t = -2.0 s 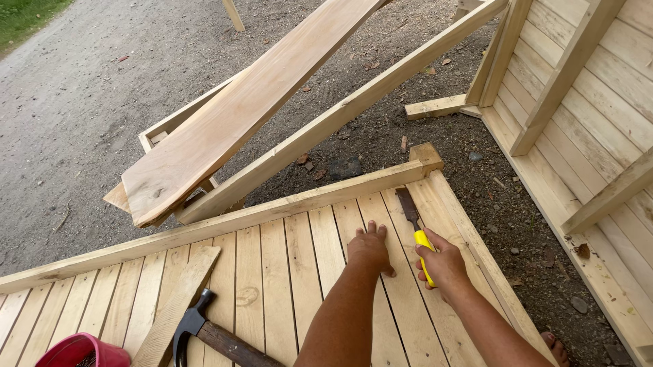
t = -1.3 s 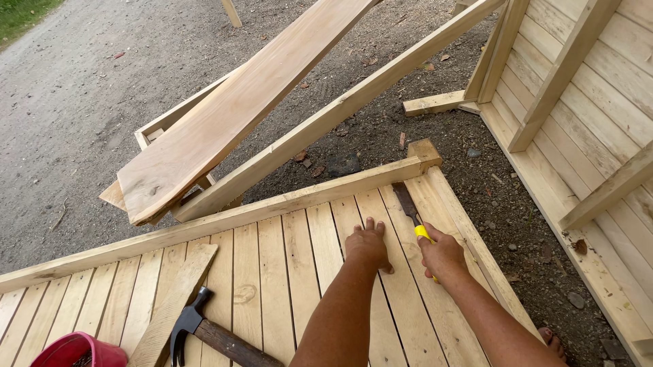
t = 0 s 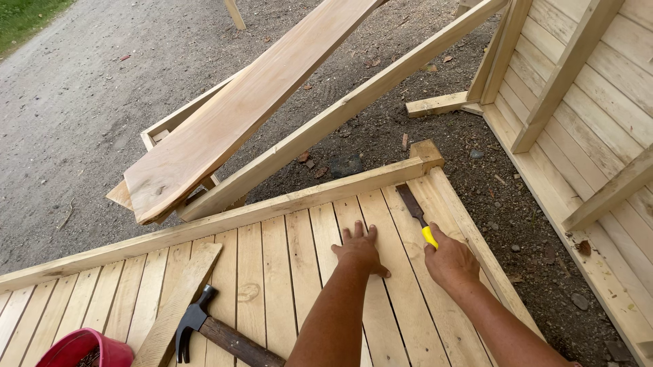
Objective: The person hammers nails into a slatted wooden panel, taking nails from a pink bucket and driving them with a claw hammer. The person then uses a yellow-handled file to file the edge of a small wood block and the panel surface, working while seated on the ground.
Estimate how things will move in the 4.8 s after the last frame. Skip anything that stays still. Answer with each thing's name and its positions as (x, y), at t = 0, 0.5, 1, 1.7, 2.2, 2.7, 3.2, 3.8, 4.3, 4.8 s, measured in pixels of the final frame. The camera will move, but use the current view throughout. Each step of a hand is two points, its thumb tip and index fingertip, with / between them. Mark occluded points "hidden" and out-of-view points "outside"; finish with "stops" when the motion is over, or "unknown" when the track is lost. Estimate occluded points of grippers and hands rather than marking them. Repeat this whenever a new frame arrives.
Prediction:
yellow-handled file: (424, 226) (424, 226) (418, 223) (414, 228) (402, 231) stops
left hand: (389, 280)/(372, 226) (388, 283)/(374, 226) (388, 283)/(374, 226) (389, 283)/(375, 225) (391, 282)/(374, 226) (401, 218)/(387, 222) (406, 221)/(414, 233) (404, 220)/(407, 236) (414, 229)/(409, 235) (411, 228)/(409, 234)
right hand: (427, 247)/(434, 226) (426, 243)/(433, 224) (423, 242)/(429, 222) (418, 245)/(423, 226) (402, 248)/(410, 230) (407, 236)/(401, 222) (417, 239)/(408, 224) (409, 236)/(395, 234) (421, 239)/(408, 249) (413, 234)/(399, 236)

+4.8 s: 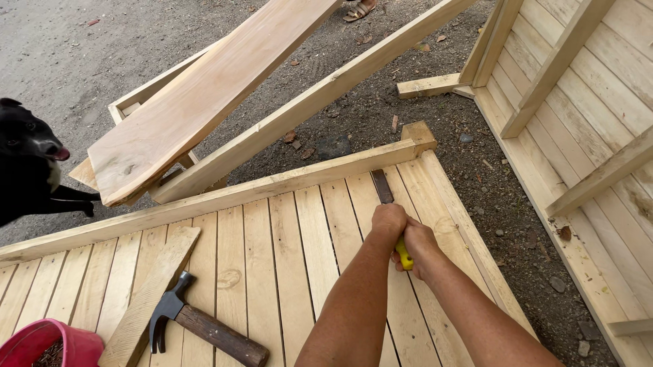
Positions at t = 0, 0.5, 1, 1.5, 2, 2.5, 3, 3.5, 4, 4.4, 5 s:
right hand: (403, 219)/(388, 221) (403, 224)/(390, 225) (398, 225)/(389, 215) (403, 229)/(388, 228) (392, 230)/(384, 223) (397, 227)/(383, 228) (409, 228)/(399, 218) (413, 222)/(406, 211) (400, 223)/(393, 211) (397, 228)/(387, 219) (414, 221)/(402, 215)

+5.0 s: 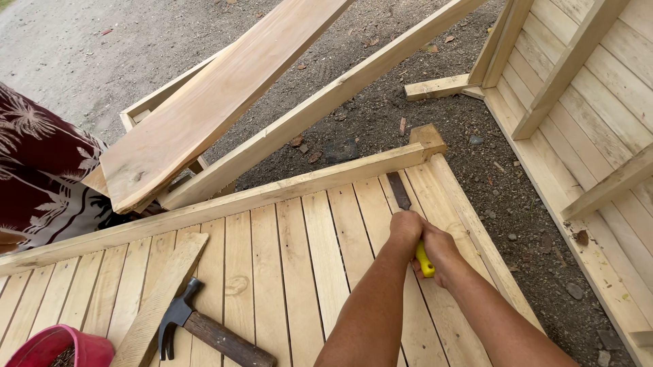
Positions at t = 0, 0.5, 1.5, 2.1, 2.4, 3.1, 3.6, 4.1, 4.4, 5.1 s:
yellow-handled file: (411, 222) (418, 218) (382, 225) (406, 215) (390, 219) (390, 229) (379, 228) (394, 226) stops
left hand: (418, 219)/(418, 223) (421, 209)/(430, 216) (384, 222)/(392, 232) (413, 205)/(417, 215) (396, 217)/(403, 228) (390, 220)/(400, 232) (381, 220)/(390, 233) (393, 216)/(405, 226) stops
right hand: (424, 227)/(411, 220) (431, 225)/(420, 212) (389, 236)/(387, 221) (408, 221)/(408, 206) (395, 229)/(395, 210) (397, 243)/(393, 223) (388, 243)/(384, 222) (406, 239)/(396, 218) (399, 241)/(392, 221) (400, 237)/(393, 219)

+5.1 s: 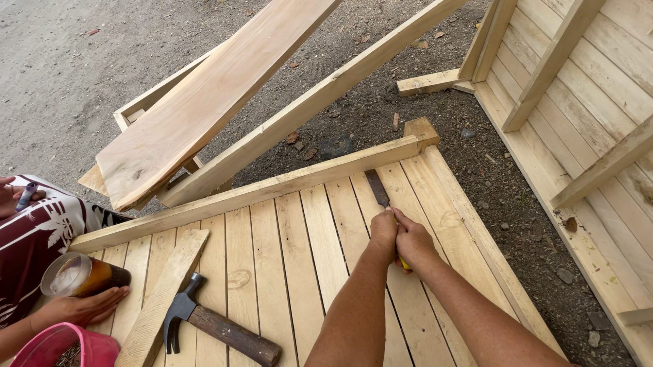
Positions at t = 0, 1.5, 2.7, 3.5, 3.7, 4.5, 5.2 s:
yellow-handled file: (390, 216) (382, 220) (377, 219) (373, 223) (375, 221) (370, 223) (366, 225)
left hand: (389, 208)/(401, 219) (382, 209)/(393, 221) (378, 211)/(387, 224) (374, 215)/(384, 226) (376, 211)/(384, 223) (370, 215)/(381, 226) (364, 216)/(376, 228)
right hand: (400, 224)/(392, 208) (390, 225)/(384, 208) (385, 231)/(382, 211) (381, 233)/(377, 217) (384, 229)/(378, 213) (379, 235)/(374, 216) (374, 235)/(371, 218)

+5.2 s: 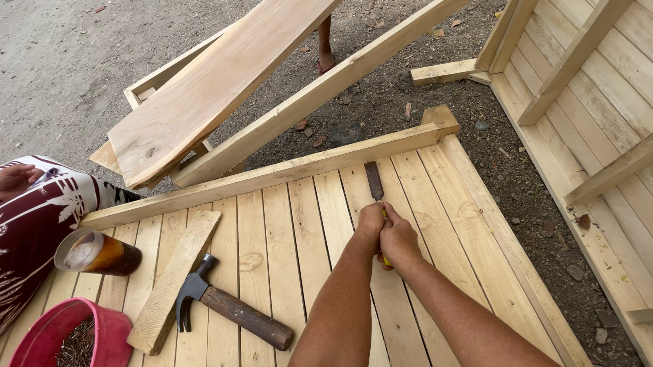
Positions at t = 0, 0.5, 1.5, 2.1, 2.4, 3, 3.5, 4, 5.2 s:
yellow-handled file: (381, 212) (384, 213) (388, 211) (388, 209) (401, 205) (389, 204) (367, 210) (362, 218) (368, 215)
left hand: (379, 203)/(390, 216) (384, 206)/(394, 218) (389, 203)/(397, 215) (388, 204)/(398, 214) (401, 197)/(408, 211) (388, 193)/(401, 209) (366, 200)/(378, 219) (359, 210)/(370, 222) (367, 206)/(378, 218)
right hand: (391, 221)/(387, 204) (395, 223)/(390, 206) (398, 220)/(390, 204) (402, 222)/(397, 204) (410, 213)/(409, 198) (392, 211)/(397, 195) (368, 217)/(373, 200) (370, 227)/(369, 209) (377, 224)/(374, 207)

